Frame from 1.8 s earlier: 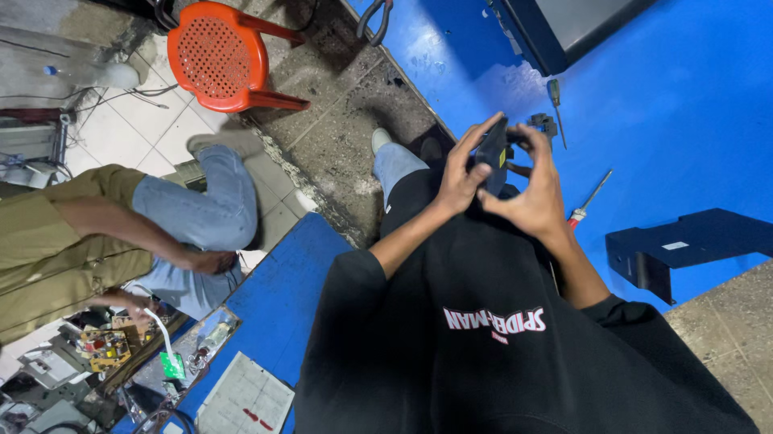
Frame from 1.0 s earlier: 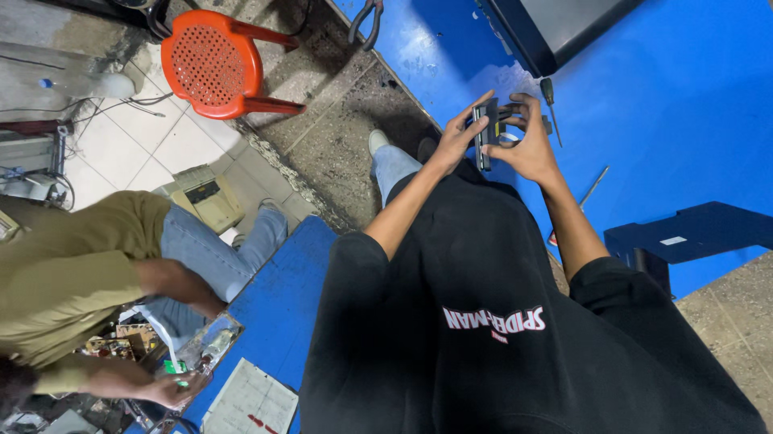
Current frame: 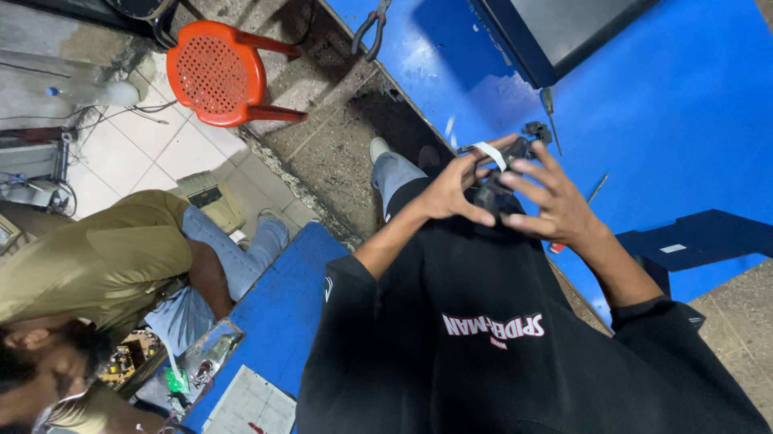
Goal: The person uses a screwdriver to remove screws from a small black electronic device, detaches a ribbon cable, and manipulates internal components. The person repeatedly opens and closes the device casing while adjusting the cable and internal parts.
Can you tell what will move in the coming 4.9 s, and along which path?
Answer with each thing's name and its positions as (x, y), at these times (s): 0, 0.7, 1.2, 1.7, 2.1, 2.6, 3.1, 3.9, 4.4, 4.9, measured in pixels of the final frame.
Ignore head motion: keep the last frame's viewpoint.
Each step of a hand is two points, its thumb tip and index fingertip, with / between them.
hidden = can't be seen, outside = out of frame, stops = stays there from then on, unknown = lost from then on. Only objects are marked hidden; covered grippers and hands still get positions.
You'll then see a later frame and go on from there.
small black device with white ribbon cable: (499, 183) (514, 198) (511, 190) (495, 214) (486, 230) (488, 233) (485, 237) (490, 235) stops
left hand: (489, 222)/(508, 140) (522, 270)/(508, 141) (512, 252)/(502, 127) (492, 257)/(487, 160) (478, 272)/(481, 184) (478, 276)/(482, 189) (473, 276)/(482, 192) (476, 278)/(487, 191) stops
right hand: (497, 217)/(511, 210) (500, 254)/(581, 164) (504, 251)/(574, 143) (486, 259)/(519, 164) (481, 279)/(503, 189) (483, 283)/(493, 203) (482, 285)/(489, 204) (481, 283)/(494, 204) (477, 278)/(513, 218) (480, 276)/(523, 224)

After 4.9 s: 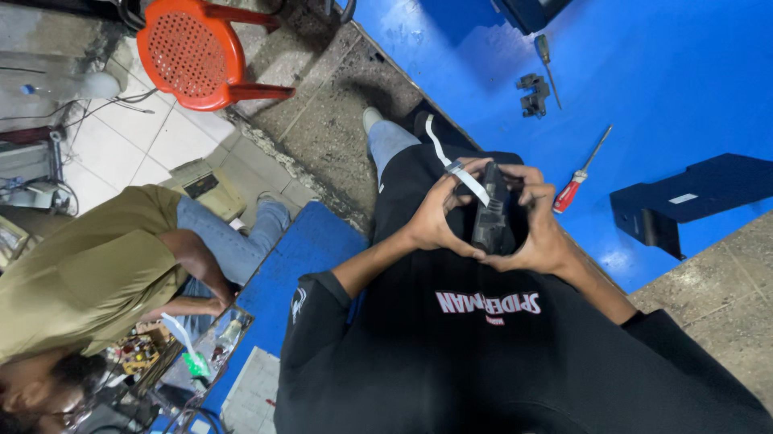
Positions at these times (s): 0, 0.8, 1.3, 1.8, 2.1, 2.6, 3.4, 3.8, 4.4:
left hand: (481, 252)/(487, 160) (480, 259)/(487, 159) (476, 258)/(485, 161) (474, 261)/(489, 184) (476, 260)/(493, 168) (462, 261)/(486, 160) (462, 257)/(481, 153) (461, 267)/(481, 161) (460, 285)/(478, 159)
right hand: (482, 252)/(523, 194) (485, 258)/(519, 203) (488, 259)/(527, 200) (492, 261)/(529, 201) (488, 261)/(530, 201) (478, 263)/(520, 209) (470, 260)/(506, 206) (473, 271)/(521, 233) (468, 256)/(528, 219)

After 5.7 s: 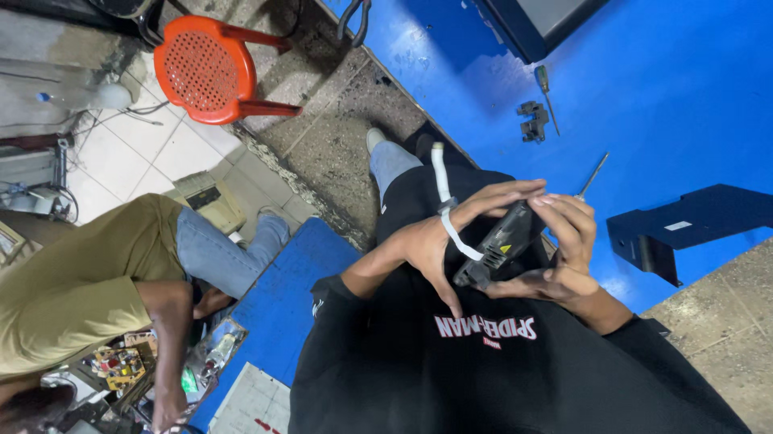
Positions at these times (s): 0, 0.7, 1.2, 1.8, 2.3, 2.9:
small black device with white ribbon cable: (501, 246) (487, 236) (487, 230) (485, 227) (484, 215) (486, 216)
left hand: (458, 319)/(518, 201) (460, 284)/(493, 179) (467, 279)/(492, 176) (469, 276)/(484, 178) (483, 264)/(478, 165) (486, 255)/(485, 175)
right hand: (475, 276)/(541, 248) (472, 281)/(533, 233) (478, 279)/(530, 222) (478, 276)/(519, 225) (475, 262)/(491, 242) (487, 260)/(491, 229)

